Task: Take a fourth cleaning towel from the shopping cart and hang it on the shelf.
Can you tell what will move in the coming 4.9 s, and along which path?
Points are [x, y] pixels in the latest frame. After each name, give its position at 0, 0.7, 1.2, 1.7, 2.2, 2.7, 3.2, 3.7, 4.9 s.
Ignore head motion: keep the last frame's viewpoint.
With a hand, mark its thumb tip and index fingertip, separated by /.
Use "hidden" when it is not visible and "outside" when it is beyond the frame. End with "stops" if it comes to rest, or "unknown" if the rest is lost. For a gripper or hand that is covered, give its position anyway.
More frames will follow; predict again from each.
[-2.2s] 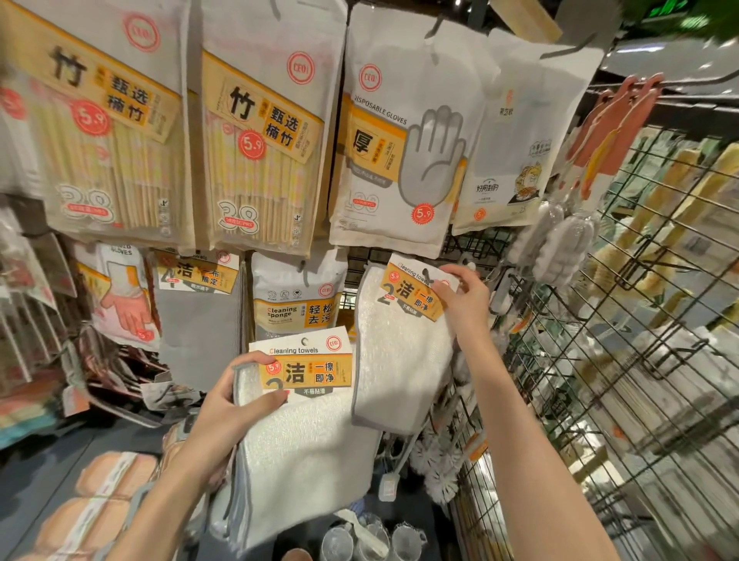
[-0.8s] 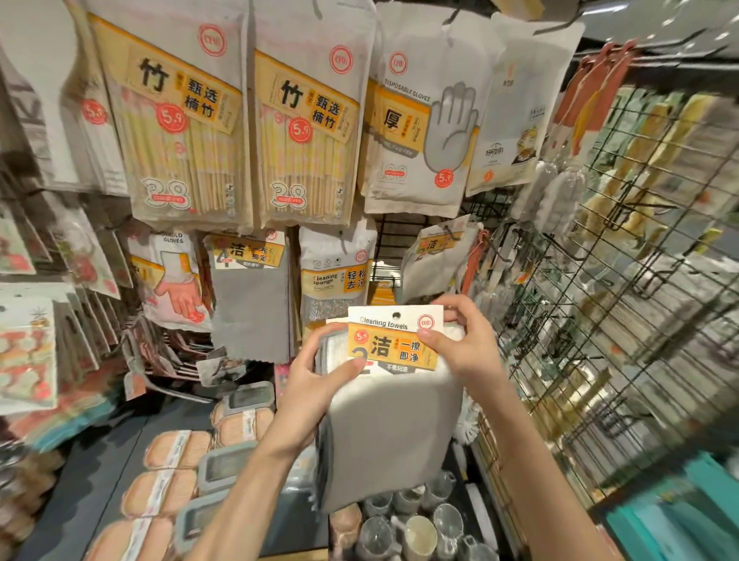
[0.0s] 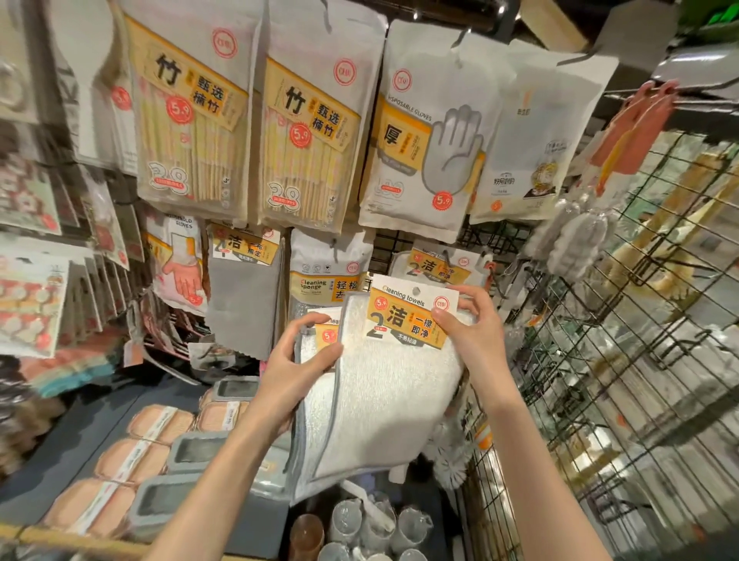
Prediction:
white cleaning towel pack: [390, 376] [425, 336] [425, 324] [424, 297] [432, 286] [432, 286] [432, 286] [432, 286] hidden
white cleaning towel pack: [314, 399] [357, 367] [357, 365] [363, 352] [375, 367] [371, 391] [366, 387] [401, 352] [430, 302]
white cleaning towel pack: hidden hidden hidden hidden hidden hidden hidden [316, 399] [328, 389]
left hand: [343, 346]/[331, 318] [328, 345]/[319, 317] [316, 349]/[306, 320] [309, 351]/[298, 317] [333, 355]/[313, 301] [342, 361]/[322, 309] [340, 345]/[329, 325] [338, 350]/[327, 325] [307, 349]/[296, 320]
right hand: [434, 307]/[449, 284] [468, 285]/[485, 266] [460, 280]/[477, 266] [454, 270]/[469, 256] [415, 306]/[415, 289] [382, 348]/[394, 316] [389, 337]/[406, 313] [442, 303]/[459, 288] [453, 270]/[464, 258]

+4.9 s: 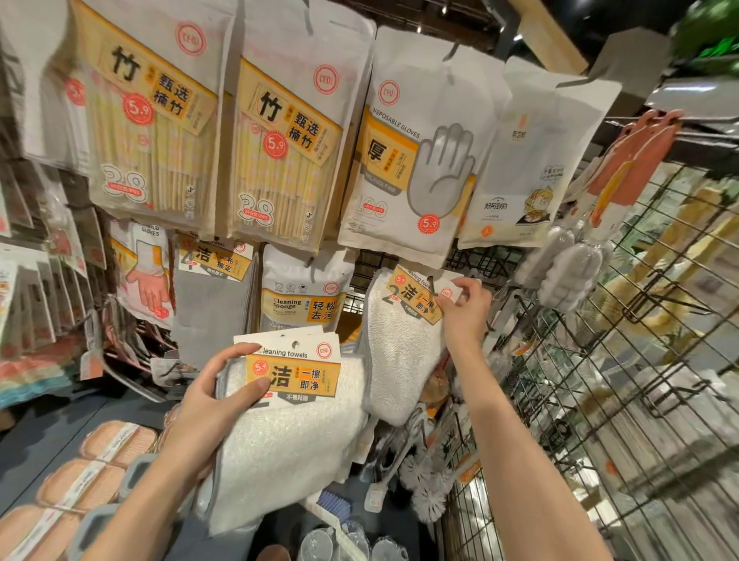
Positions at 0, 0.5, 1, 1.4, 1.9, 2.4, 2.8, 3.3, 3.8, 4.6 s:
white cleaning towel pack: [406, 341] [403, 318] [407, 329] [407, 329] [407, 329] [407, 329] hidden hidden hidden hidden
white cleaning towel pack: [289, 430] [291, 428] [316, 437] [314, 446] [323, 447] [380, 387] [407, 366] [410, 348] [409, 327] [417, 313]
white cleaning towel pack: hidden hidden hidden hidden hidden [268, 459] [292, 441] [292, 425] [296, 424] [306, 448]
left hand: [268, 384]/[259, 349] [272, 386]/[265, 348] [301, 384]/[291, 342] [305, 387]/[294, 352] [297, 387]/[290, 355] [292, 392]/[277, 361] [286, 386]/[271, 361] [264, 384]/[252, 354] [275, 389]/[261, 348] [287, 377]/[265, 334]
right hand: [438, 295]/[451, 283] [437, 303]/[458, 287] [347, 373]/[357, 336] [358, 389]/[379, 363] [375, 375]/[397, 357] [433, 333]/[451, 313] [452, 315]/[467, 297] [440, 301]/[452, 286] [449, 296]/[457, 280] [351, 364]/[365, 342]

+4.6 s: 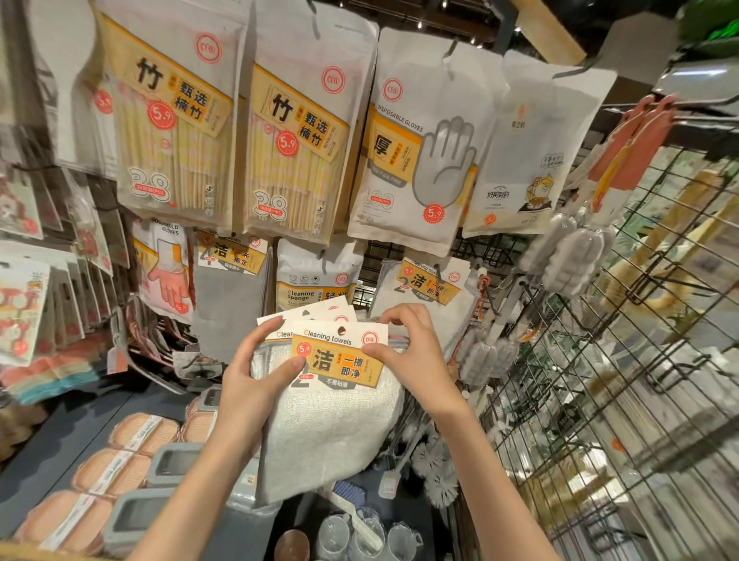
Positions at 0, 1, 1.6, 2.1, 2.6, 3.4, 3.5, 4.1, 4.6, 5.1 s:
white cleaning towel pack: [330, 405] [412, 356] [425, 318] [417, 308] [422, 303] [422, 303] [422, 303] [422, 303] hidden hidden
white cleaning towel pack: hidden [313, 399] [316, 387] [312, 381] [329, 389] [339, 413] [343, 411] [402, 376] [423, 344] [423, 316]
white cleaning towel pack: hidden hidden hidden hidden hidden [283, 369] [286, 376] [309, 390] [311, 385] [311, 384]
left hand: [305, 359]/[283, 320] [292, 354]/[282, 321] [283, 353]/[266, 312] [282, 351]/[257, 305] [306, 353]/[282, 308] [318, 360]/[294, 314] [315, 348]/[292, 312] [304, 357]/[284, 314] [290, 352]/[271, 311] [286, 357]/[266, 311]
right hand: [364, 347]/[376, 325] [460, 301]/[475, 289] [456, 284]/[466, 276] [455, 274]/[468, 267] [423, 303]/[425, 287] [383, 353]/[400, 331] [392, 350]/[409, 327] [448, 324]/[464, 305] [463, 301]/[478, 286] [454, 279]/[468, 270]

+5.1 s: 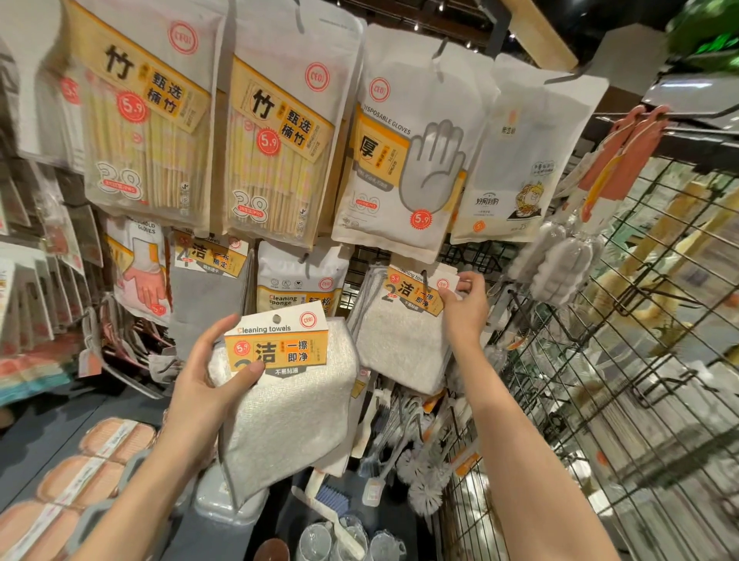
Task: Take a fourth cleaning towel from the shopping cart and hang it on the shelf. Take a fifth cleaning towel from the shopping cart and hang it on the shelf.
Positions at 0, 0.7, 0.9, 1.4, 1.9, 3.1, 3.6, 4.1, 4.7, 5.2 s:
white cleaning towel pack: [406, 327] [407, 312] [407, 312] [407, 312] hidden hidden hidden hidden hidden hidden
white cleaning towel pack: [285, 399] [310, 397] [327, 404] [384, 380] [410, 357] [410, 318] [427, 347] hidden hidden hidden
left hand: [261, 367]/[241, 319] [290, 368]/[273, 317] [309, 366]/[288, 314] [349, 352]/[333, 293] [391, 332]/[397, 293] [393, 323]/[390, 280] [242, 381]/[238, 324] unknown
right hand: [442, 286]/[456, 277] [434, 287]/[445, 275] [387, 332]/[393, 300] [420, 336]/[436, 300] [446, 319]/[465, 289] [434, 300]/[455, 276] [286, 333]/[302, 285] unknown

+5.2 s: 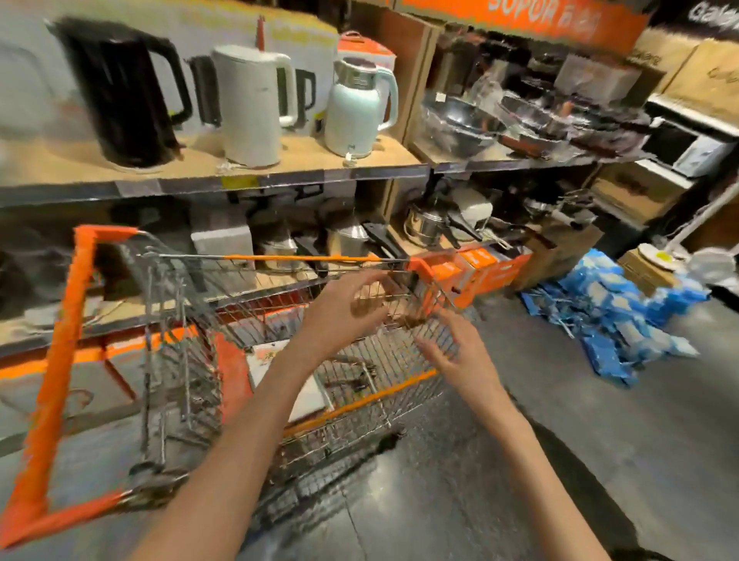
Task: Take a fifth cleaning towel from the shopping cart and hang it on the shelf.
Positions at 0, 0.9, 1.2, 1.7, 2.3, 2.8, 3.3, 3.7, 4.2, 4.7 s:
white cleaning towel pack: [289, 379] [289, 379] [289, 379] [286, 380] [285, 380] [283, 378] [290, 330] [299, 274] [318, 272] [283, 370]
stack of white cleaning towel packs: hidden hidden hidden hidden hidden hidden [291, 340] [300, 288] [312, 291] [261, 381]
left hand: [388, 306]/[386, 271] [295, 348]/[282, 332] [294, 366]/[277, 356] [284, 370]/[265, 358] [289, 381]/[269, 353] [286, 385]/[262, 357] [292, 340]/[259, 312] [299, 285]/[263, 247] [293, 290]/[253, 247] [222, 386]/[115, 374]
right hand: [414, 341]/[426, 309] [299, 338]/[302, 320] [291, 347]/[294, 334] [281, 367]/[277, 349] [283, 365]/[285, 341] [284, 363]/[282, 344] [299, 330]/[295, 308] [311, 282]/[305, 250] [309, 267]/[294, 227] [229, 334]/[183, 284]

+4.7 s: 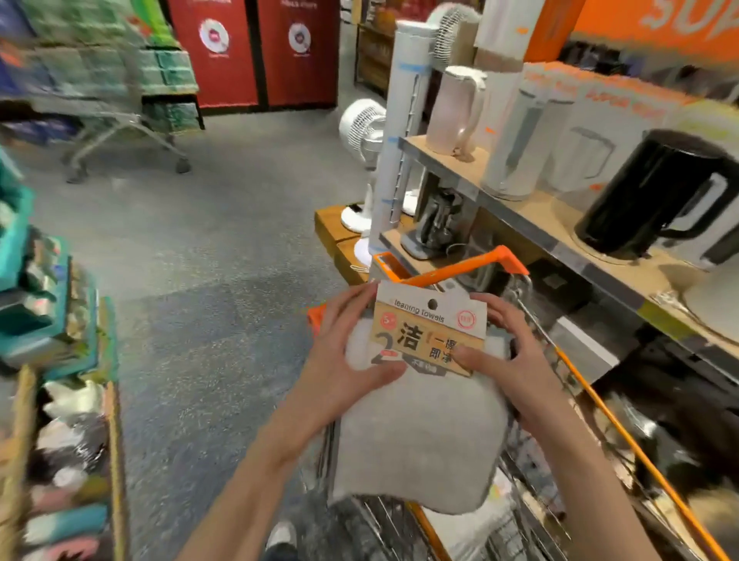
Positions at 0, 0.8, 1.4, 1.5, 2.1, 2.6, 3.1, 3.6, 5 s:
white cleaning towel pack: [421, 399] [20, 284] outside outside outside outside outside outside outside
stack of white cleaning towel packs: [419, 401] [8, 284] outside outside outside outside outside outside outside
left hand: [403, 367]/[383, 286] outside outside outside outside outside outside outside outside
right hand: [450, 353]/[473, 296] [27, 231]/[25, 172] outside outside outside outside outside outside outside

